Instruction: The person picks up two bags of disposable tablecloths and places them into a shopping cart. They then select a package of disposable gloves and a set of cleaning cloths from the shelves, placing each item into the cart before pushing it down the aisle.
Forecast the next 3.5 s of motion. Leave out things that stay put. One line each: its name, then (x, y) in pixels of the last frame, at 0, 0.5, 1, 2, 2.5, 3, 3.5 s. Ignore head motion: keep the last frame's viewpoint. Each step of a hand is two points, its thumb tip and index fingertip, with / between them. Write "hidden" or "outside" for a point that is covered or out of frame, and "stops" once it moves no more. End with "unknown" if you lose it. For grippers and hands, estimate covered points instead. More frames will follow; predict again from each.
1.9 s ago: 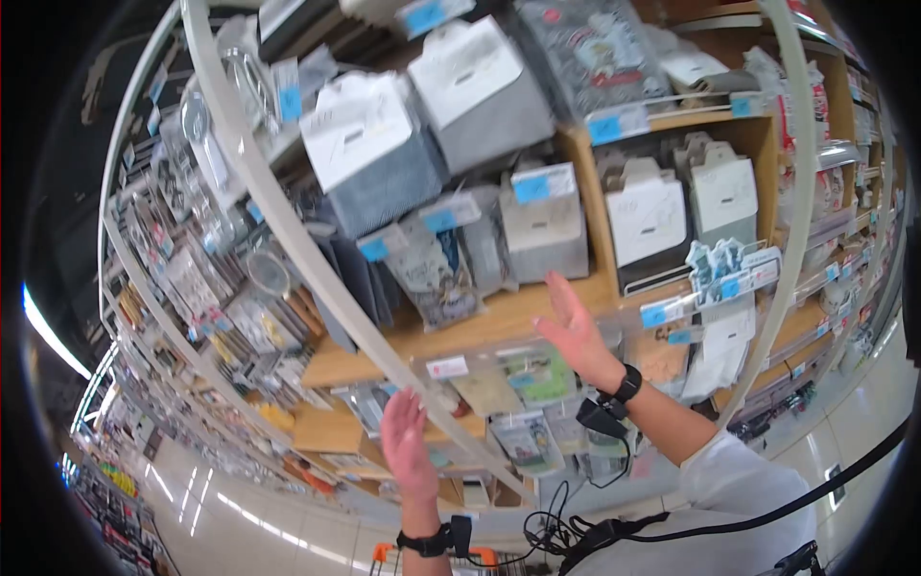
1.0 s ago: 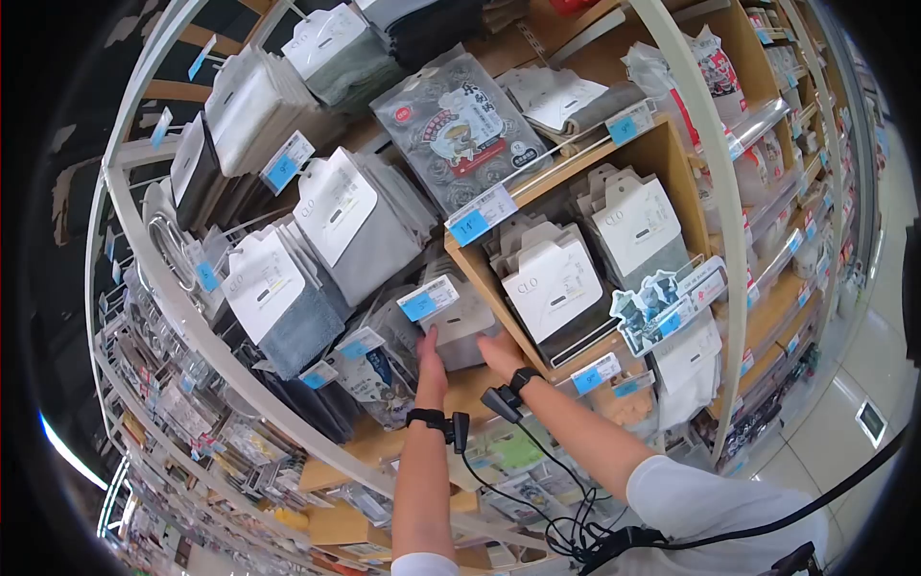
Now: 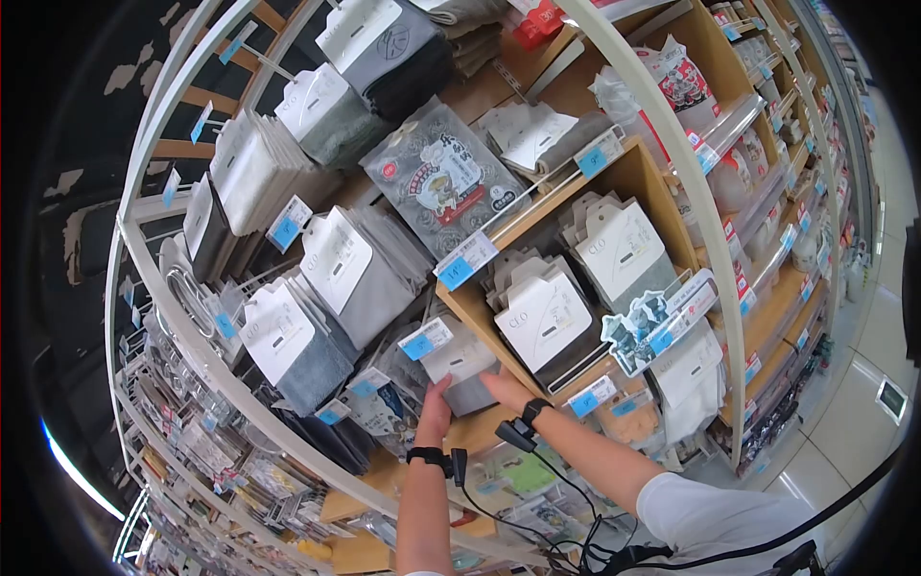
blue-gray cloth packs with white header cards: (462, 369) (467, 376) (457, 388) (458, 387) (458, 404) (454, 444) outside
left hand: (446, 375)/(447, 367) (442, 375)/(451, 365) (430, 389)/(443, 383) (433, 391)/(431, 383) (425, 410)/(428, 397) (426, 459)/(427, 443) outside
right hand: (478, 373)/(491, 348) (471, 381)/(482, 356) (464, 386)/(480, 376) (482, 388)/(489, 361) (481, 405)/(492, 383) (484, 441)/(494, 411) outside/(442, 565)

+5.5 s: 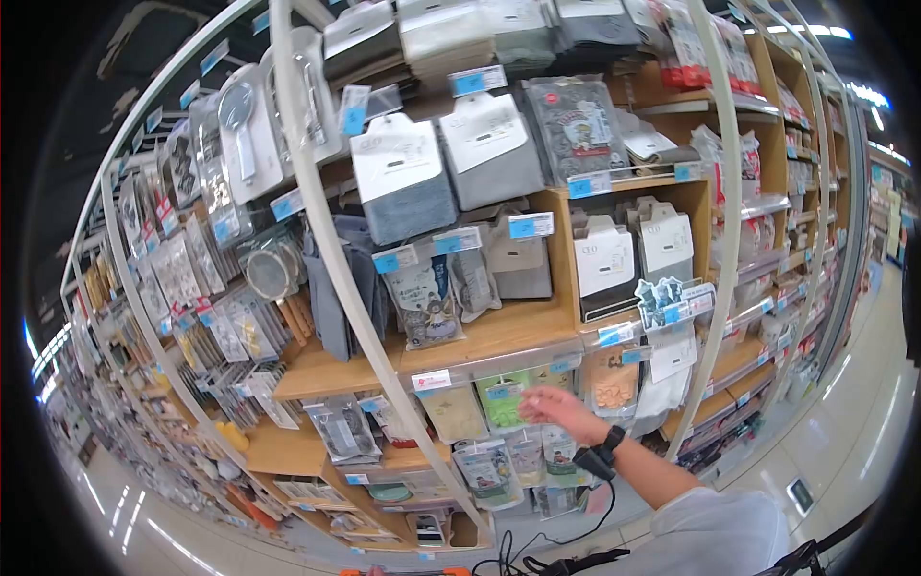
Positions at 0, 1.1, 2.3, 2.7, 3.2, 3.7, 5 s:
left hand: (392, 575)/(391, 575) (498, 202)/(476, 183) (456, 146)/(455, 156) (459, 145)/(465, 151) (460, 137)/(473, 143) (456, 135)/(469, 140) (452, 130)/(469, 133)
right hand: (535, 400)/(524, 396) (509, 130)/(532, 134) (500, 142)/(494, 148) (504, 127)/(493, 142) (506, 120)/(497, 132) (512, 113)/(498, 127) (517, 105)/(504, 112)

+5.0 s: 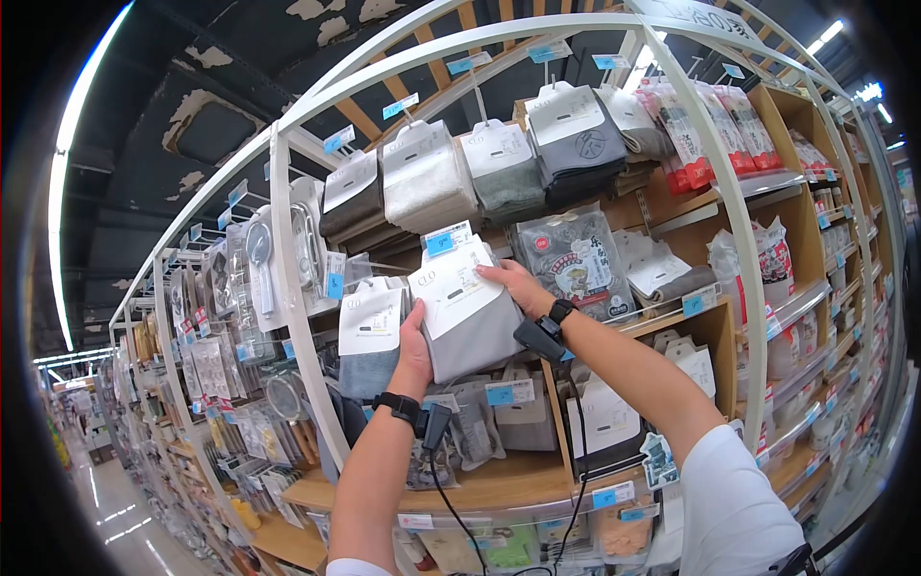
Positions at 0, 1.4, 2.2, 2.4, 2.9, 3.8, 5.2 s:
light gray cloth packs with white header cards: (466, 308) (466, 318) (465, 321) (466, 321) (461, 323) (462, 323) (478, 366)
right hand: (480, 267)/(479, 270) (477, 267)/(487, 251) (475, 269)/(479, 258) (476, 268)/(478, 253) (468, 276)/(482, 249) (469, 278)/(484, 245) (495, 324)/(520, 276)

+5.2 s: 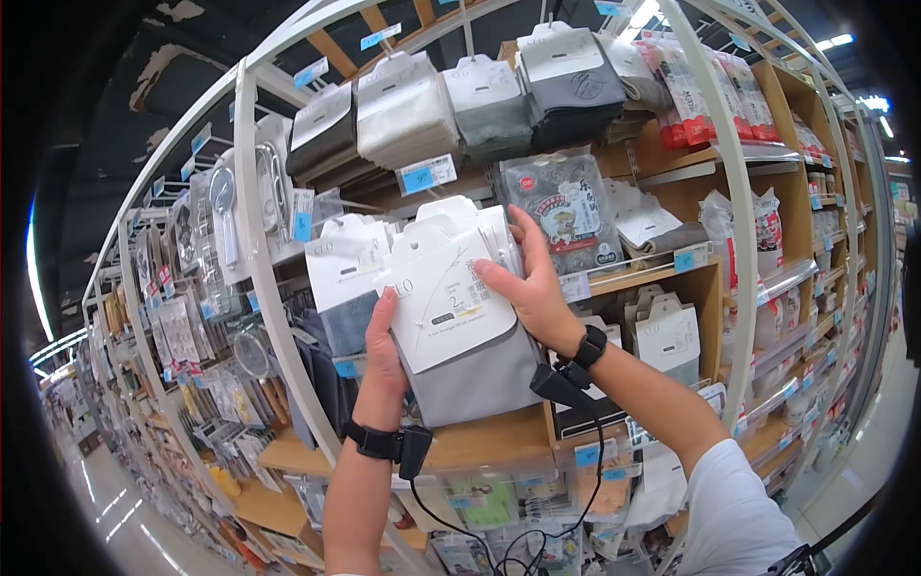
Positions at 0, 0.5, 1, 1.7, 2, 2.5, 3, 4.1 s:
light gray cloth packs with white header cards: (460, 314) (397, 414) outside outside outside outside outside outside
left hand: (389, 290)/(419, 275) (309, 398)/(345, 374) outside/(252, 575) unknown
right hand: (483, 266)/(510, 214) (403, 407)/(408, 306) outside/(262, 526) outside outside outside outside outside

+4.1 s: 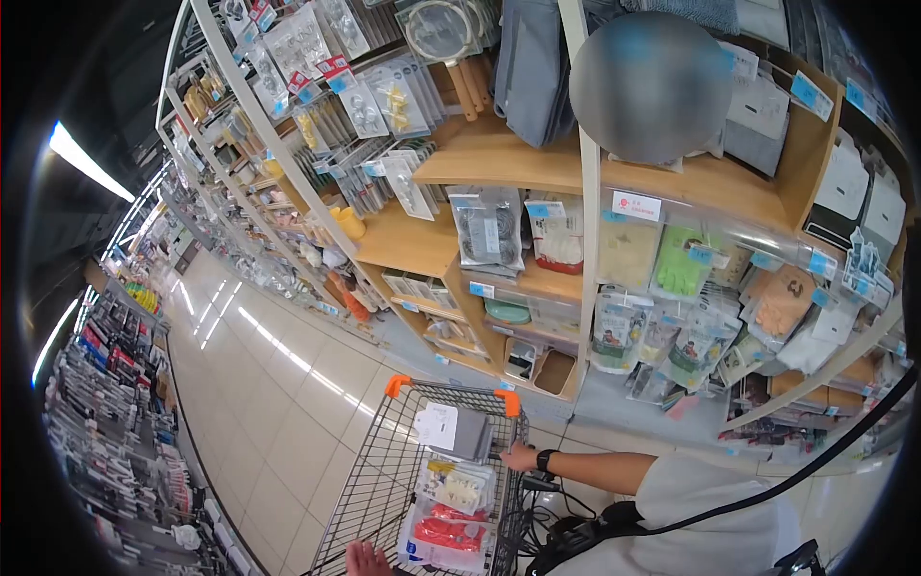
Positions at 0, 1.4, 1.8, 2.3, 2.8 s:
wire shopping cart with orange corners: (429, 490) (355, 510) (329, 485) (303, 461) (271, 439)
left hand: (356, 547)/(358, 533) outside (348, 552)/(358, 562) (322, 531)/(322, 535) (266, 489)/(271, 498)
right hand: (497, 452)/(517, 439) (431, 482)/(430, 474) (380, 463)/(396, 462) (332, 431)/(345, 445) (313, 428)/(312, 422)

